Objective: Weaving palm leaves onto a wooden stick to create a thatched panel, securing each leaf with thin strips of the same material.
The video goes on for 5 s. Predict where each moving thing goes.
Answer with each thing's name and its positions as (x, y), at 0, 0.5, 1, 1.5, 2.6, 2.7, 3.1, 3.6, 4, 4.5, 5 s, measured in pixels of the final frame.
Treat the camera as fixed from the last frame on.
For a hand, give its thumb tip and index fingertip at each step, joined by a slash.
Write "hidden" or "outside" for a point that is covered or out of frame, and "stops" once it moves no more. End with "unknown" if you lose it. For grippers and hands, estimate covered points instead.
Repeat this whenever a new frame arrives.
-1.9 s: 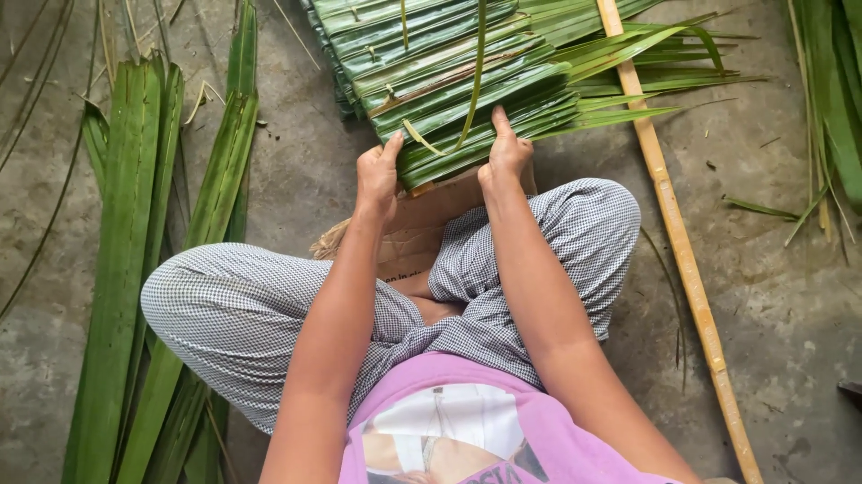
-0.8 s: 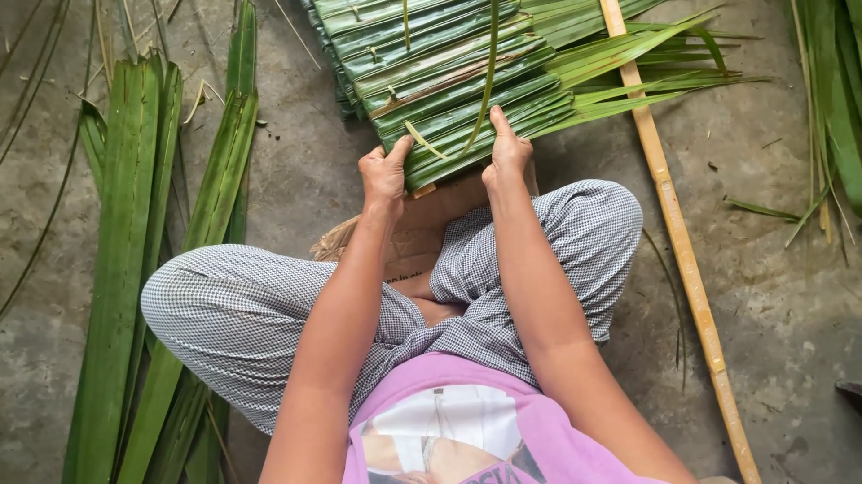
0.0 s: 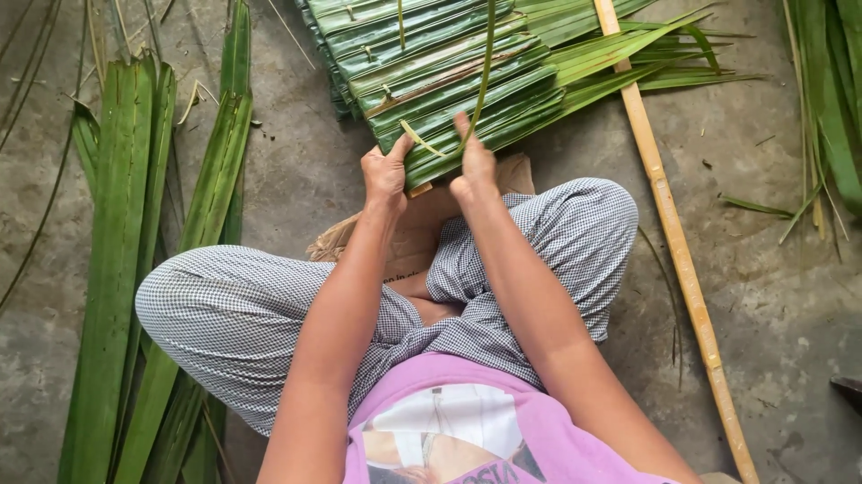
woven palm leaf panel: (447, 73) (450, 76) (450, 74) (430, 48) (399, 15) (402, 22) (438, 73) (441, 73) (436, 71) (428, 67) (429, 70)
thin palm binding strip: (488, 62) (488, 62) (488, 62) (383, 33) (336, 70) (336, 90) (363, 111) (383, 106) (382, 128) (382, 107) (391, 106)
left hand: (410, 133)/(405, 140) (412, 135)/(406, 141) (364, 127)/(355, 121) (388, 45)/(386, 44) (361, 75)/(357, 80) (355, 112)/(354, 109) (373, 128)/(370, 124) (384, 127)/(384, 122) (393, 134)/(395, 130) (392, 131)/(392, 133) (397, 128)/(396, 127)
right hand: (450, 105)/(465, 138) (436, 118)/(443, 135) (436, 118)/(447, 141) (422, 125)/(428, 148) (420, 134)/(430, 157) (419, 135)/(429, 157) (425, 112)/(435, 133) (436, 125)/(434, 123) (419, 117)/(438, 141) (421, 119)/(430, 138) (423, 118)/(433, 134)

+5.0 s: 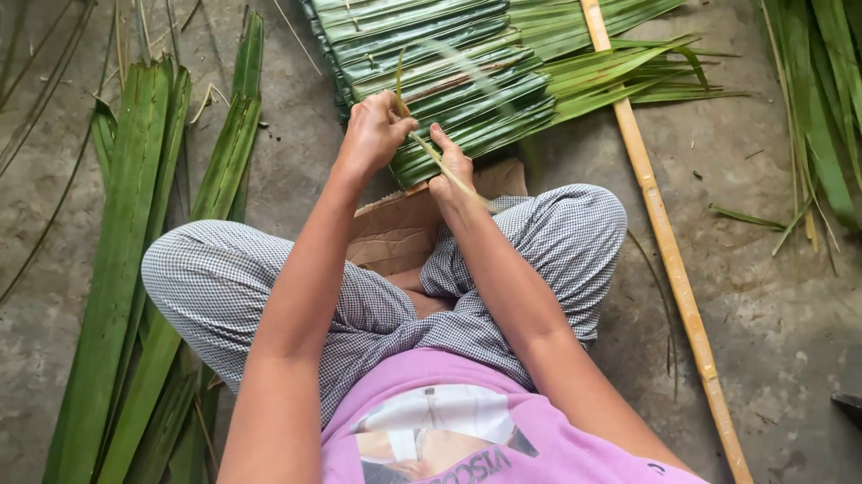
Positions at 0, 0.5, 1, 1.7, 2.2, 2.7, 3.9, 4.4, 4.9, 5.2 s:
woven palm leaf panel: (438, 73) (457, 65) (456, 63) (453, 63) (445, 68) (446, 80) (435, 70) (433, 67) (427, 67) (426, 70)
thin palm binding strip: (401, 105) (414, 82) (428, 70) (424, 55) (437, 45) (475, 50) (395, 69) (403, 36) (408, 17) (396, 32)
left hand: (407, 124)/(405, 123) (376, 134)/(381, 130) (413, 187)/(410, 170) (407, 169)/(416, 168) (411, 168)/(421, 166) (433, 173)/(431, 167) (391, 106)/(398, 104) unknown
right hand: (431, 118)/(440, 135) (439, 101)/(442, 115) (455, 95)/(456, 93) (447, 97)/(457, 110) (445, 102)/(455, 113) (442, 114)/(453, 125) (431, 128)/(444, 149) (433, 126)/(442, 149) (428, 128)/(429, 143) (427, 129)/(427, 142)

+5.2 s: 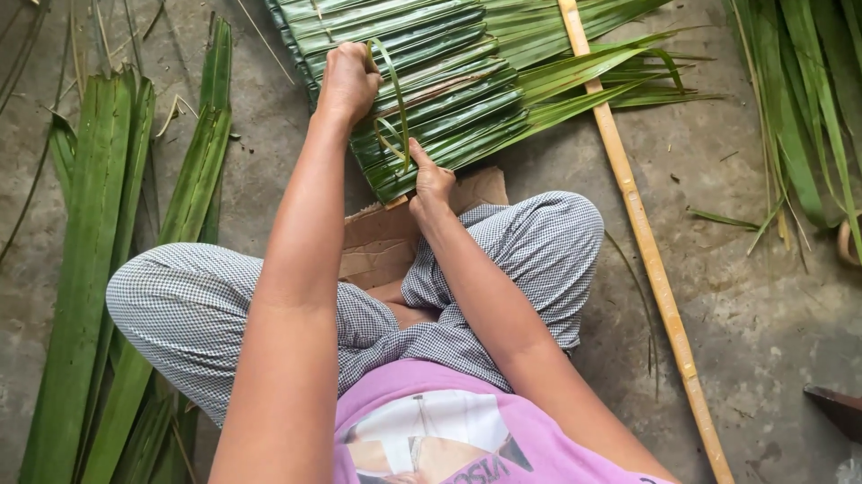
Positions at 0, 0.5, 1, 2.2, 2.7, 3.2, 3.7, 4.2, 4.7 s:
thin palm binding strip: (380, 46) (393, 41) (412, 45) (421, 78) (419, 78) (417, 95) (447, 103) (466, 114) (471, 123)
left hand: (372, 80)/(373, 75) (369, 84)/(375, 81) (379, 161)/(388, 143) (401, 178)/(408, 158) (414, 167)/(404, 170) (429, 207)/(423, 217) (440, 234)/(452, 210) (473, 270)/(486, 271) (476, 281)/(485, 283)
right hand: (413, 143)/(414, 155) (411, 141)/(419, 162) (416, 134)/(424, 153) (435, 141)/(419, 145) (406, 151)/(412, 160) (404, 157)/(414, 177) (426, 146)/(422, 170) (400, 138)/(412, 154) (406, 146)/(406, 144)

